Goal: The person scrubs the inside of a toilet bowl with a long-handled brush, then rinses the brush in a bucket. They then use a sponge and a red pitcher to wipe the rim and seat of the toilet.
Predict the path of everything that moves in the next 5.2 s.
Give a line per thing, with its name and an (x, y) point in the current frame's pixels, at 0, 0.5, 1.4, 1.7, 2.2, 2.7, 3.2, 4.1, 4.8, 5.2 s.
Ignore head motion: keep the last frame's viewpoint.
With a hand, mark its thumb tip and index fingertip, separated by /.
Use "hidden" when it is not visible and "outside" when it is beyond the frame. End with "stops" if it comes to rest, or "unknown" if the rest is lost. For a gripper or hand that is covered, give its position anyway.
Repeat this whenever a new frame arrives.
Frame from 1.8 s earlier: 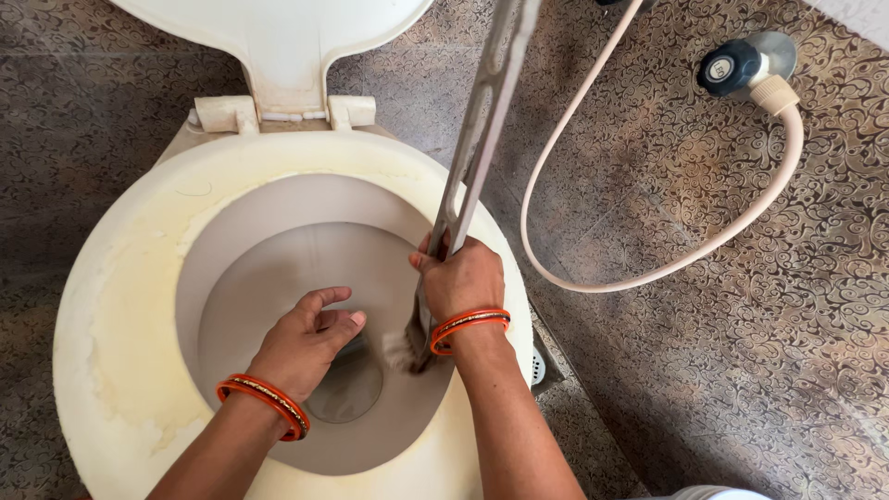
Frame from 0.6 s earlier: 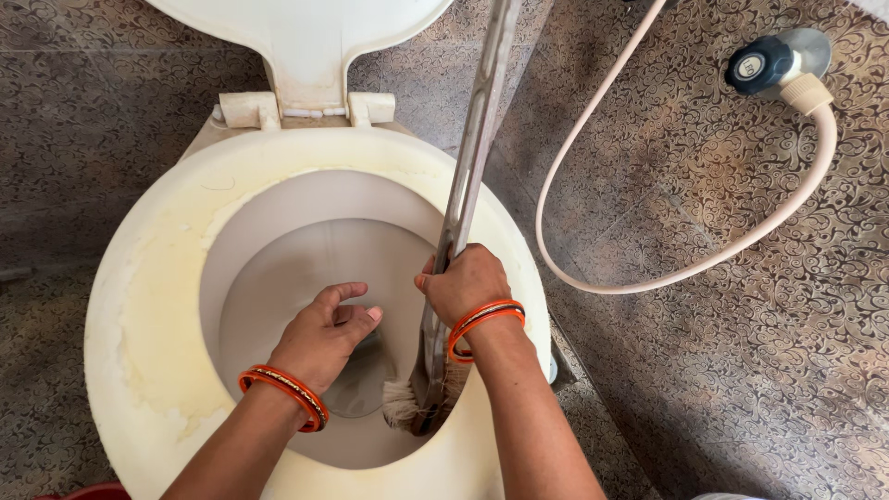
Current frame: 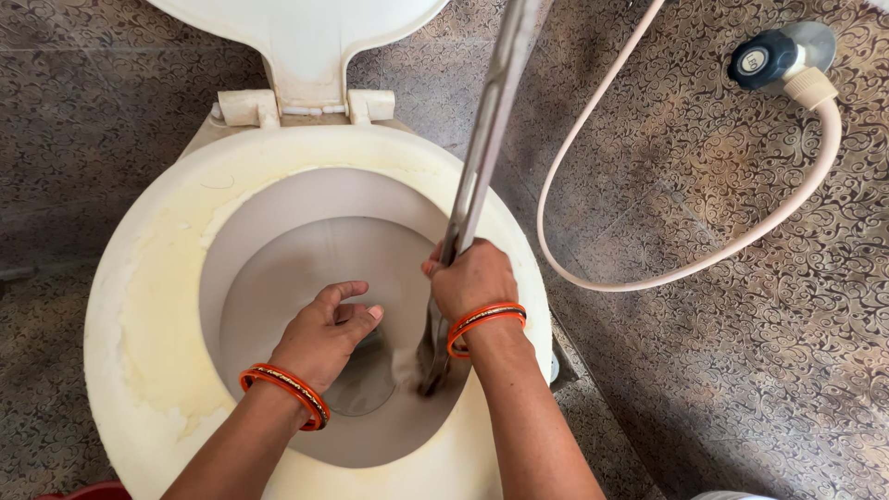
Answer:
grey long-handled toilet brush: (468, 201) (477, 199) (487, 195) (460, 209) (485, 194) (462, 207) (461, 204) (444, 213) (457, 201) (450, 214)
right hand: (430, 265)/(439, 266) (438, 255)/(446, 256) (436, 246)/(446, 244) (420, 280)/(432, 283) (434, 244)/(443, 244) (422, 275)/(436, 277) (420, 275)/(430, 278) (408, 287)/(422, 287) (423, 263)/(434, 265) (410, 282)/(422, 285)

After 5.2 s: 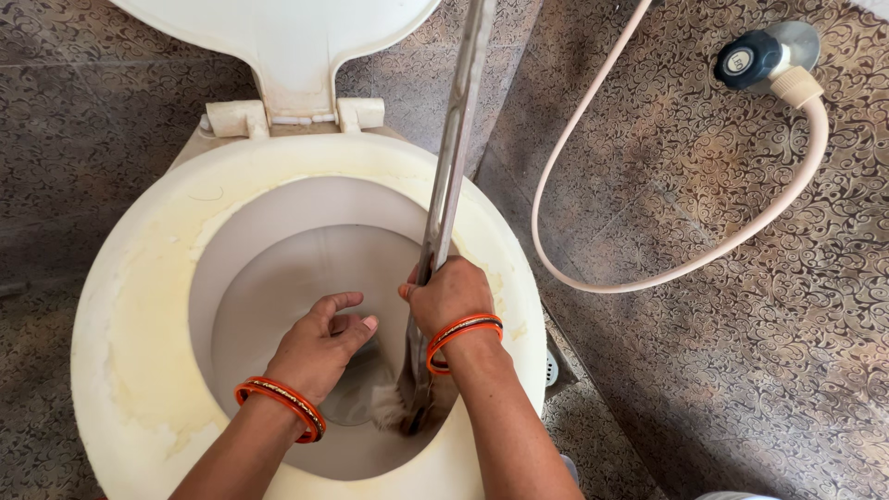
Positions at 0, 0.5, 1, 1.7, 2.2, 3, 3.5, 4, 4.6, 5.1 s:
grey long-handled toilet brush: (442, 219) (432, 217) (444, 206) (432, 218) (422, 224) (419, 224) (438, 208) (415, 225) (414, 229) (435, 211)
right hand: (404, 288)/(416, 290) (399, 289)/(412, 291) (414, 266)/(424, 266) (398, 292)/(409, 295) (389, 300)/(402, 301) (386, 302)/(398, 305) (411, 266)/(421, 266) (387, 303)/(397, 305) (384, 306)/(396, 310) (409, 273)/(418, 275)

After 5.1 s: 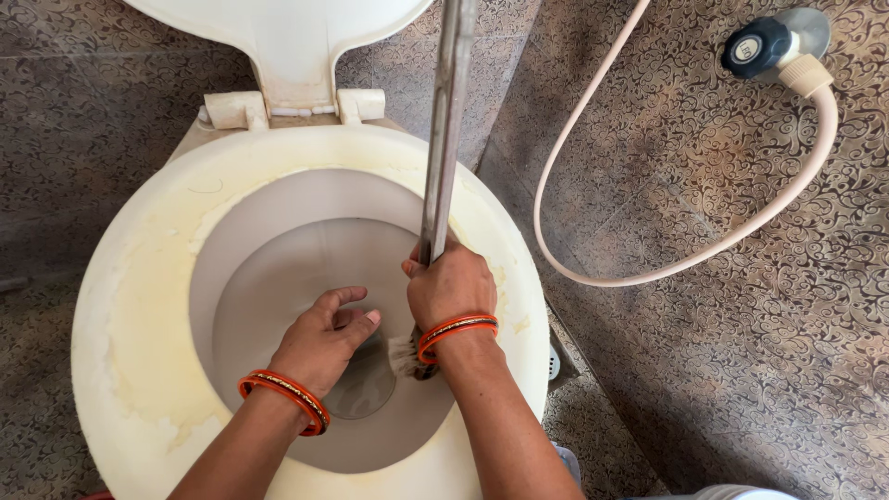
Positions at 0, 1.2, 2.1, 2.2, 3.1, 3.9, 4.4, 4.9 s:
grey long-handled toilet brush: (438, 203) (417, 221) (421, 217) (427, 208) (390, 213) (260, 246) (271, 255) (305, 246)
left hand: (379, 310)/(360, 293) (379, 312)/(360, 296) (379, 310)/(360, 294) (379, 310)/(360, 294) (400, 351)/(364, 288) (340, 282)/(314, 281) (353, 261)/(331, 268) (386, 295)/(360, 308)
right hand: (411, 266)/(420, 268) (384, 299)/(396, 303) (389, 292)/(402, 296) (401, 274)/(413, 278) (357, 256)/(393, 296) (452, 329)/(457, 316) (463, 294)/(453, 284) (469, 294)/(450, 284)

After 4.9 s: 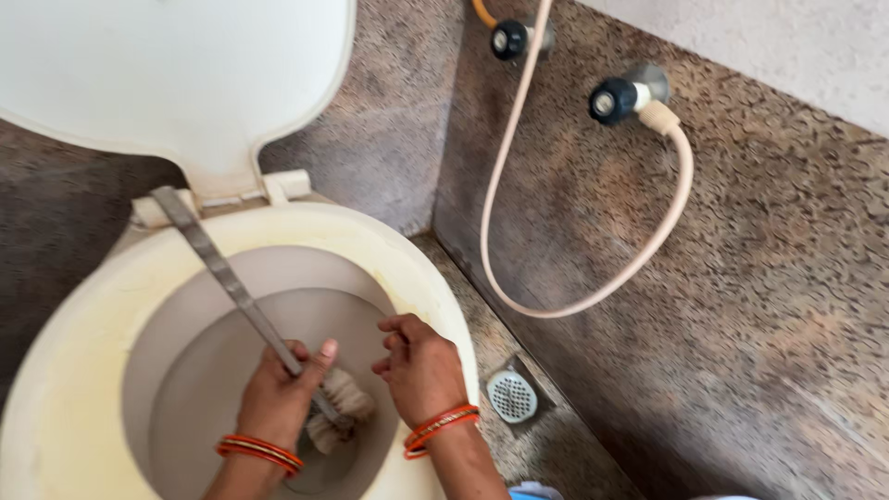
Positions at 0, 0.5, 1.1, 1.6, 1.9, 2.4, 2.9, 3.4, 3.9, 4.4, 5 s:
grey long-handled toilet brush: (250, 308) (172, 395) (278, 448) (119, 411) (139, 415) (177, 446) (172, 440) (180, 419) (193, 427) (252, 332) (235, 374)
left hand: (329, 344)/(307, 359) (297, 359)/(275, 358) (276, 410)/(301, 379) (234, 458)/(209, 404) (235, 488)/(199, 403) outside/(178, 409) outside/(171, 410) outside/(176, 408) outside/(178, 406) outside/(177, 408) outside/(174, 410)
right hand: (397, 335)/(382, 328) (335, 361)/(330, 361) outside (145, 401)/(90, 440) (193, 419)/(132, 478) (244, 452)/outside (223, 445)/outside (224, 414)/(167, 484) (247, 461)/outside (282, 370)/(280, 352) (275, 419)/(267, 397)

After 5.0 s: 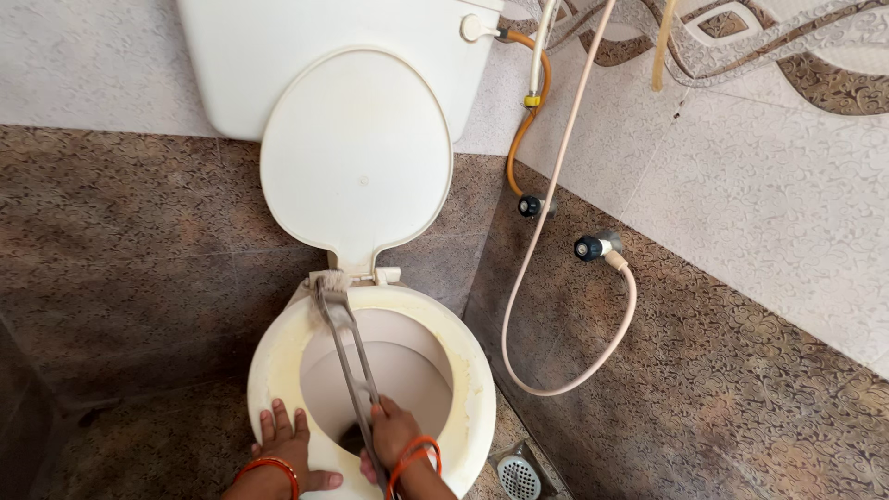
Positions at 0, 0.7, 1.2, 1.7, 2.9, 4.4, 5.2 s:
grey long-handled toilet brush: (357, 381) (328, 398) (322, 408) (316, 411) (353, 452) (361, 394) (359, 395)
left hand: (340, 485)/(296, 412) (340, 484)/(294, 409) (339, 482)/(296, 411) (308, 472)/(297, 411) (336, 477)/(307, 433) (344, 495)/(285, 430) (349, 499)/(285, 432)
right hand: (380, 408)/(369, 400) (353, 438)/(350, 424) (349, 469)/(353, 458) (312, 478)/(348, 425) outside/(395, 483) (374, 459)/(385, 403) (371, 466)/(386, 405)

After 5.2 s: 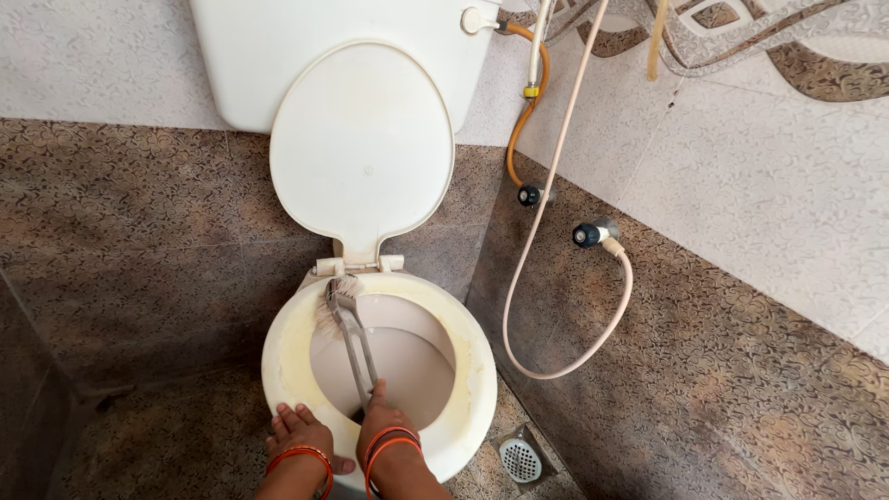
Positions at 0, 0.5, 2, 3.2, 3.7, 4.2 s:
grey long-handled toilet brush: (364, 369) (351, 384) (345, 382) (344, 389) (342, 398) (336, 387)
left hand: (355, 467)/(294, 405) (350, 465)/(292, 402) (352, 456)/(291, 390) (338, 448)/(294, 382) (338, 447)/(291, 379) (317, 442)/(289, 385)
right hand: (376, 433)/(389, 379) (356, 466)/(381, 396) (344, 458)/(373, 398) (356, 469)/(377, 403) (358, 493)/(374, 420) (339, 480)/(365, 407)

